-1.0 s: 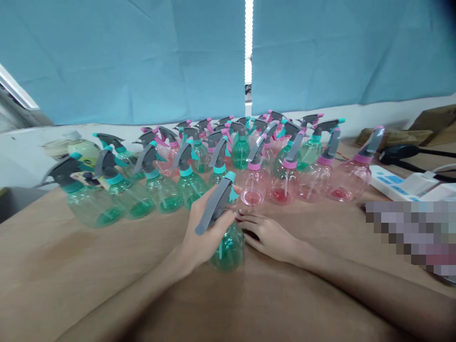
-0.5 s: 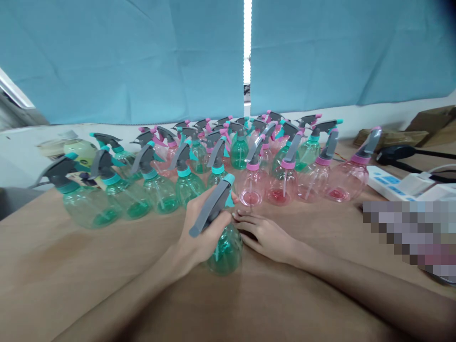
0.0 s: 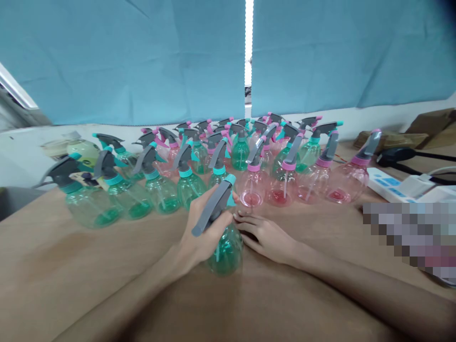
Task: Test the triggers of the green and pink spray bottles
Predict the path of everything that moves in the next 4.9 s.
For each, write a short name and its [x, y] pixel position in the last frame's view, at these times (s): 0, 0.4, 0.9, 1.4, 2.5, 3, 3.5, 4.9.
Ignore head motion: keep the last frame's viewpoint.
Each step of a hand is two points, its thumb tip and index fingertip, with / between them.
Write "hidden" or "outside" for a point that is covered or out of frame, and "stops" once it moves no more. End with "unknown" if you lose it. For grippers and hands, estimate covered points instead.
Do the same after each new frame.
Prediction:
green spray bottle with grey and teal trigger: [224, 237] [224, 233] [224, 233] [222, 234] [220, 235] [224, 238] [81, 291] [48, 221]
green spray bottle with grey and teal trigger: [88, 199] [88, 199] [88, 199] [88, 199] [88, 199] [88, 199] [88, 199] [88, 211]
left hand: [228, 212]/[238, 206] [229, 208]/[238, 191] [231, 208]/[238, 192] [225, 209]/[232, 206] [231, 208]/[225, 212] [232, 242]/[224, 215] [61, 301]/[69, 269] [15, 220]/[2, 210]
right hand: [239, 237]/[231, 229] [240, 236]/[231, 229] [240, 236]/[232, 229] [240, 236]/[231, 230] [240, 236]/[231, 230] [242, 238]/[234, 235] [175, 254]/[176, 246] [50, 233]/[92, 205]

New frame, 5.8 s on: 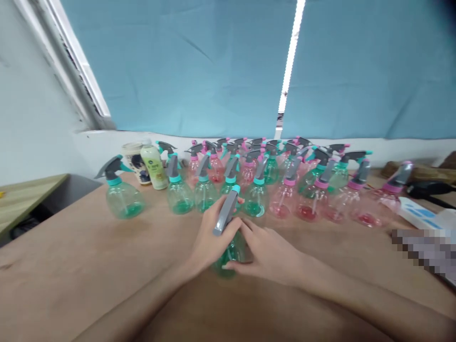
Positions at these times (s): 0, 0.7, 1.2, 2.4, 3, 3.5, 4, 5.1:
green spray bottle with grey and teal trigger: [228, 242] [257, 225] [256, 228] [258, 226] [257, 225] [257, 224] [252, 226] [253, 222]
left hand: [237, 218]/[242, 202] [266, 209]/[272, 198] [263, 210]/[270, 201] [266, 208]/[272, 195] unknown
right hand: [228, 269]/[229, 231] [261, 267]/[255, 227] [262, 270]/[254, 228] [264, 275]/[255, 231] [270, 275]/[258, 232] [271, 273]/[259, 232] [271, 274]/[260, 235] [270, 272]/[260, 237]

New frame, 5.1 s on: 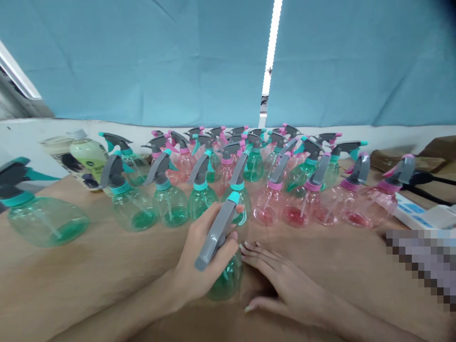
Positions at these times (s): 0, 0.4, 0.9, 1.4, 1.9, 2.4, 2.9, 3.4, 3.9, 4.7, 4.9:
green spray bottle with grey and teal trigger: [223, 260] [221, 257] [220, 261] [221, 251] [212, 271] [212, 273] [211, 268] [209, 271] [208, 269] [209, 262] [211, 261]
left hand: [235, 232]/[242, 217] [230, 233]/[240, 219] [227, 237]/[235, 232] [231, 228]/[239, 216] [228, 240]/[232, 226] [227, 238]/[232, 219] [223, 239]/[234, 221] [217, 246]/[229, 233] [218, 246]/[223, 240] [219, 233]/[228, 211] [219, 233]/[228, 211]
right hand: [250, 316]/[239, 258] [249, 313]/[238, 259] [249, 311]/[238, 258] [250, 310]/[238, 258] [258, 308]/[247, 263] [259, 308]/[249, 262] [258, 301]/[247, 262] [260, 298]/[248, 260] [261, 299]/[249, 261] [261, 298]/[247, 264] [262, 296]/[247, 264]

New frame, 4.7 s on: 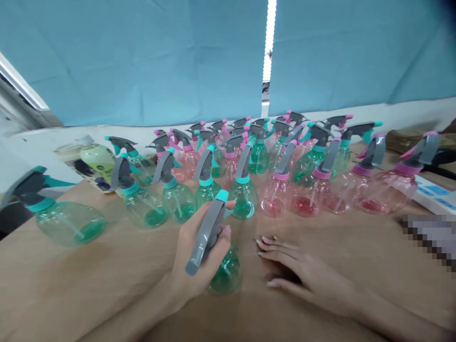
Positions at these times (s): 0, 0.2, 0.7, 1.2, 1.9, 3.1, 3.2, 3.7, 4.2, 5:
green spray bottle with grey and teal trigger: [220, 255] [222, 254] [221, 254] [222, 256] [212, 257] [111, 278] [103, 279] [84, 256] [91, 232] [101, 223]
green spray bottle with grey and teal trigger: [142, 200] [142, 200] [142, 200] [142, 200] [142, 200] [142, 200] [142, 200] [142, 200] [142, 200] [127, 213]
left hand: [228, 227]/[235, 205] [228, 227]/[236, 205] [228, 226]/[236, 206] [228, 227]/[237, 206] [217, 232]/[230, 211] unknown
right hand: [273, 286]/[258, 254] [274, 284]/[258, 254] [275, 283]/[258, 252] [273, 283]/[257, 255] [274, 281]/[258, 253] [251, 278]/[242, 257] [224, 284]/[218, 264] [62, 277]/[91, 229] [85, 242]/[92, 214] [101, 232]/[114, 222]

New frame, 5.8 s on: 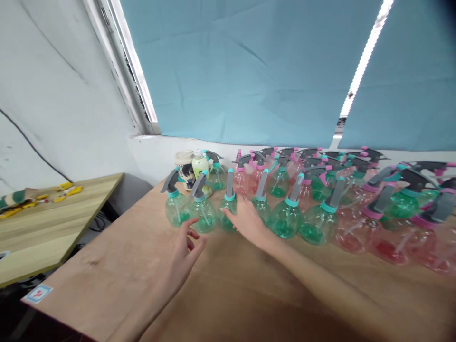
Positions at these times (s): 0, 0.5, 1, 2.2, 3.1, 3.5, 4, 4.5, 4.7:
green spray bottle with grey and teal trigger: [229, 207] [249, 252] [309, 249] [308, 243] stops
left hand: [203, 234]/[199, 220] [266, 235]/[250, 208] [327, 231]/[331, 215] [323, 223]/[332, 216] [325, 225]/[336, 214] [327, 223]/[329, 214] [325, 223]/[329, 213] [326, 224]/[330, 213] [322, 226]/[329, 209]
right hand: [225, 208]/[232, 194] [244, 261]/[248, 243] [308, 271]/[305, 239] [316, 289]/[306, 248] [316, 285]/[305, 248] stops

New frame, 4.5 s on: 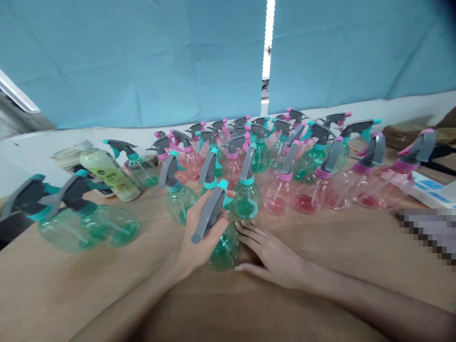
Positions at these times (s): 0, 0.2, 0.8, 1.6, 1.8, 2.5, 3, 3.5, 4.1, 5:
left hand: [228, 213]/[234, 198] [227, 216]/[234, 193] [223, 219]/[232, 205] [226, 216]/[234, 198] [227, 217]/[235, 196] [226, 219]/[235, 194] [228, 217]/[237, 196] [230, 214]/[238, 196] [226, 220]/[238, 201] [225, 222]/[240, 201]

